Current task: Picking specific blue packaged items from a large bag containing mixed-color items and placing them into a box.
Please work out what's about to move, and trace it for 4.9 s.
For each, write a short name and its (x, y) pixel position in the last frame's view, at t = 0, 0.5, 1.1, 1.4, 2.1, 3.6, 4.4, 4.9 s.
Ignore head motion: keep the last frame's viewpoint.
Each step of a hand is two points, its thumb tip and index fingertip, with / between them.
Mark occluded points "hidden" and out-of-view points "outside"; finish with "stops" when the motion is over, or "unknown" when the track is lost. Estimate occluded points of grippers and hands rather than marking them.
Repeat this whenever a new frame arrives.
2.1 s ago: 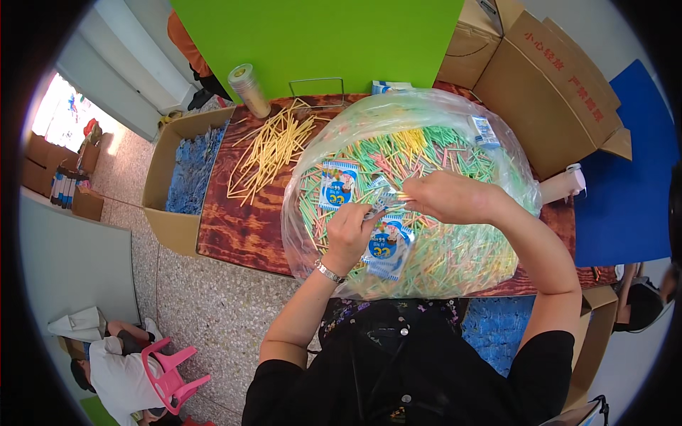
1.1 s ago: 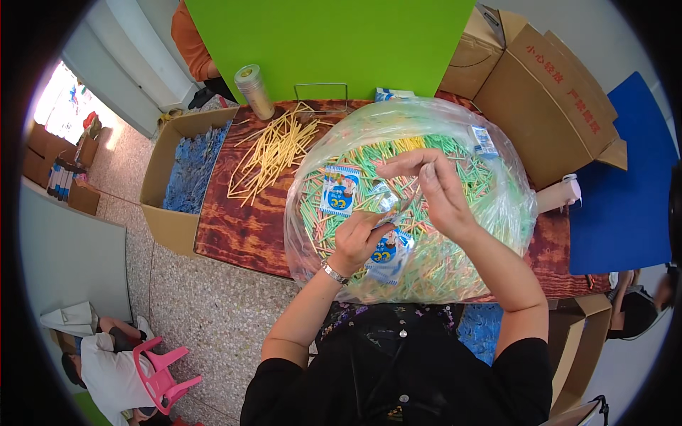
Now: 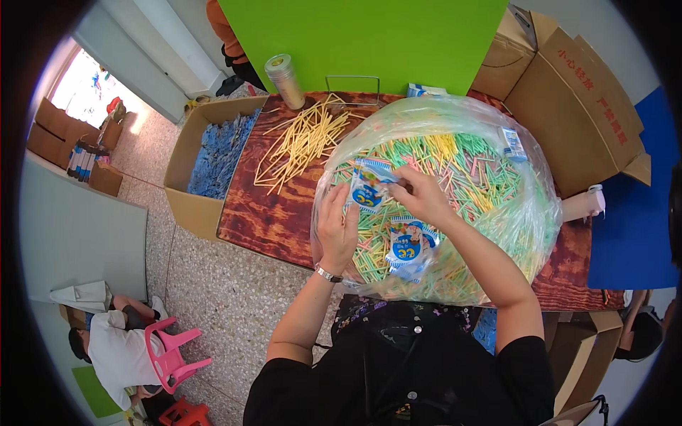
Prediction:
blue and white candy packet: (407, 243) (405, 242) (421, 235) (409, 219) (406, 219) (404, 218) (414, 191) (409, 202)
left hand: (357, 207)/(351, 189) (375, 217)/(376, 203) (412, 243)/(400, 244) (406, 234)/(388, 236) (402, 233)/(386, 235) (405, 231)/(389, 231) (411, 207)/(403, 203) (408, 215)/(402, 209)
right hand: (393, 191)/(390, 184) (412, 226)/(423, 215) (422, 235)/(424, 225) (456, 182)/(452, 175) (448, 175)/(453, 166) (444, 186)/(444, 177) (455, 183)/(459, 181) (454, 197)/(457, 187)

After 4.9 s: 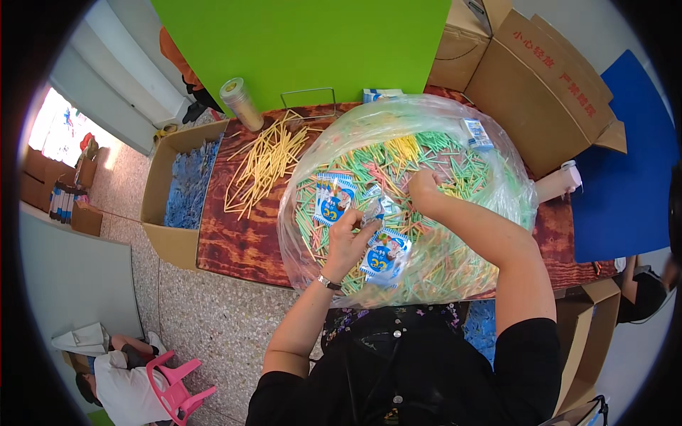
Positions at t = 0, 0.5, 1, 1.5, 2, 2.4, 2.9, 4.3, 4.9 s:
blue and white candy packet: (372, 212) (368, 210) (370, 220) (369, 223) (333, 207) stops
blue and white candy packet: (385, 257) (385, 257) (385, 257) (385, 257) (385, 257) (385, 257) (386, 246) (375, 238) (376, 237)
bunch of colored candy straws: hidden (409, 182) (382, 206) hidden hidden hidden hidden hidden hidden
left hand: (374, 223)/(368, 219) (371, 223)/(357, 222) (374, 225)/(359, 221) (374, 238)/(363, 216) (329, 242)/(320, 221) (342, 244)/(341, 229) (379, 256)/(376, 257) (372, 249)/(361, 252) (373, 249)/(359, 253)
right hand: (423, 196)/(424, 186) (408, 195)/(415, 191) (395, 206)/(400, 201) (388, 213)/(374, 200) (350, 202)/(352, 197) (389, 243)/(401, 231) (390, 244)/(391, 236) (409, 211)/(421, 186) (410, 198)/(414, 189)

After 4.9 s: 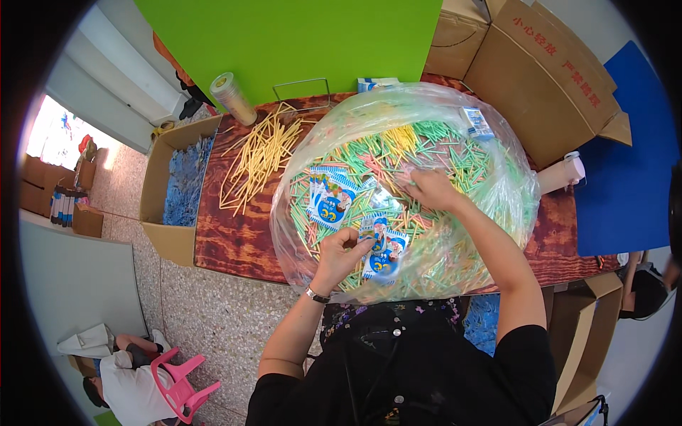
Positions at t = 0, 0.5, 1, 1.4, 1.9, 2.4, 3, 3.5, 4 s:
blue and white candy packet: (374, 230) (371, 230) (364, 227) (363, 224) (368, 216) (363, 216) (371, 212) (362, 210) (337, 219)
bunch of colored candy straws: hidden hidden hidden (414, 166) (388, 202) (380, 202) (382, 197) hidden hidden
left hand: (371, 243)/(357, 247) (369, 243)/(355, 248) (364, 240)/(353, 243) (363, 234)/(355, 232) (369, 227)/(355, 226) (365, 222)/(349, 225) (361, 224)/(356, 223) (364, 220)/(356, 211) (324, 235)/(317, 222)
right hand: (409, 189)/(414, 180) (427, 170)/(429, 167) (416, 176)/(418, 174) (422, 177)/(424, 175) (398, 213)/(396, 199) (386, 220)/(396, 205) (401, 210)/(403, 198) (386, 195)/(376, 177) (338, 194)/(346, 189)

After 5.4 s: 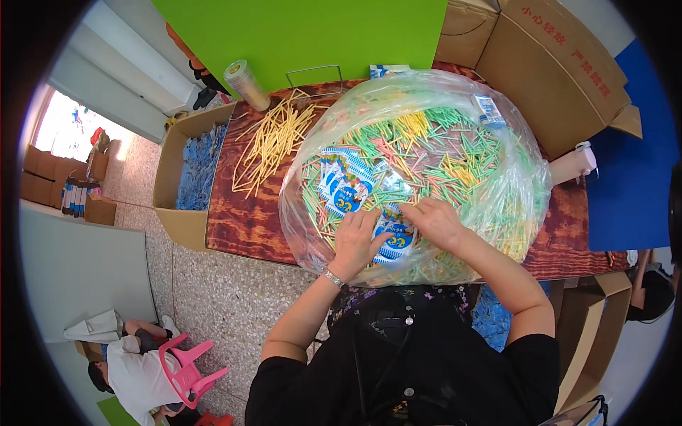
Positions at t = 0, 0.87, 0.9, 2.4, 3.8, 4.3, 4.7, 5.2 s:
blue and white candy packet: (393, 227) (401, 211) (400, 210) (390, 199) (385, 190) (378, 184) (370, 191) (353, 194)
left hand: (387, 235)/(379, 213) (394, 220)/(386, 220) (393, 218)/(386, 218) (388, 202)/(373, 209) (392, 202)/(380, 193) (372, 199)/(364, 195) (368, 200)/(361, 196) (344, 223)/(332, 208)
right hand: (412, 222)/(407, 213) (409, 219)/(407, 207) (411, 214)/(408, 201) (434, 167)/(436, 164) (409, 191)/(410, 174) (389, 136)/(371, 130) (361, 169)/(345, 153) (366, 186)/(364, 176)

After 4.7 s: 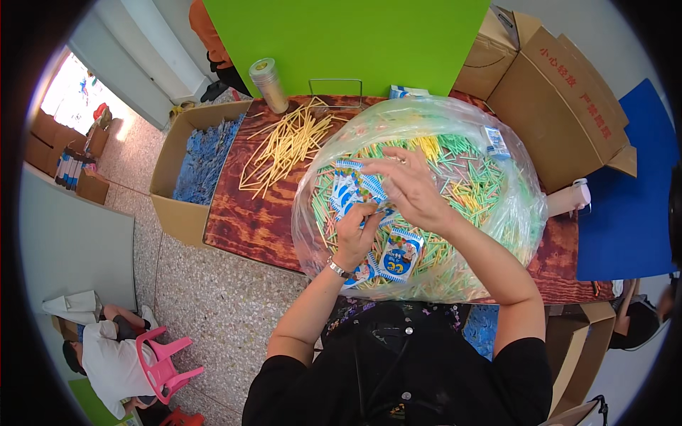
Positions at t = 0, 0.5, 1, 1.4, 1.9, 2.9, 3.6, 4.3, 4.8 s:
blue and white candy packet: (384, 206) (367, 207) (364, 201) stops
blue and white candy packet: (364, 272) (364, 272) (357, 261) (389, 235) (389, 224) (396, 229) (402, 230) (398, 230) (381, 226)
left hand: (381, 215)/(375, 209) (353, 234)/(343, 218) (350, 259)/(343, 251) (381, 244)/(372, 241) (385, 238)/(372, 240) (390, 241)/(379, 241) (396, 244)/(383, 244) (392, 242)/(383, 242) (385, 239)/(382, 231)
right hand: (386, 183)/(371, 167) (381, 201)/(380, 191) (378, 222)/(379, 207) (398, 236)/(398, 227) (479, 167)/(478, 161) (453, 176)/(448, 167) (457, 212)/(451, 191) (438, 191)/(445, 193) (447, 175)/(446, 172)

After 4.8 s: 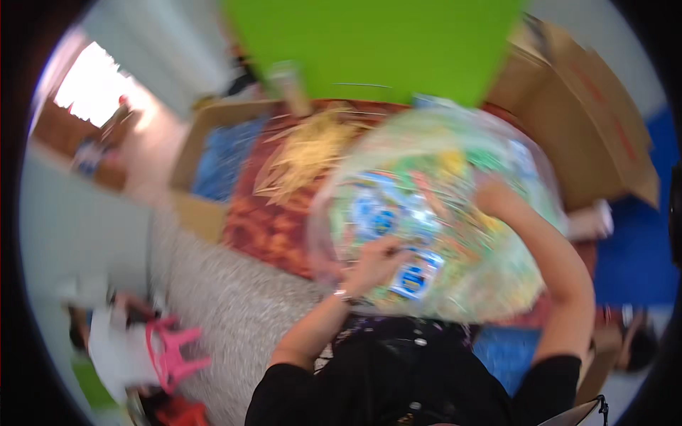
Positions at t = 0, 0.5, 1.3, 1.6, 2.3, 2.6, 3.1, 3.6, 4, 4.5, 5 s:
blue and white candy packet: (410, 245) (433, 234) (423, 238) (429, 234) (424, 237) (422, 240) (428, 233) (426, 230) (416, 239) (395, 217) (393, 219)
bunch of colored candy straws: hidden hidden (487, 219) (487, 213) (457, 229) (447, 233) (443, 226) hidden hidden hidden hidden
left hand: (412, 256)/(411, 247) (427, 254)/(414, 252) (420, 247)/(404, 251) (424, 248)/(406, 246) (426, 241)/(412, 240) (425, 242)/(412, 241) (430, 243)/(419, 238) (427, 240)/(424, 228) (404, 244)/(406, 237) (390, 239)/(399, 224) (410, 260)/(412, 239)
right hand: (481, 196)/(481, 193) (475, 200)/(478, 192) (482, 228)/(473, 227) (481, 232)/(481, 227) (459, 247)/(469, 233) (458, 247)/(465, 231) (460, 241)/(467, 232) (456, 240)/(447, 200) (429, 244)/(422, 223) (418, 229)/(426, 214) (437, 256)/(440, 250)

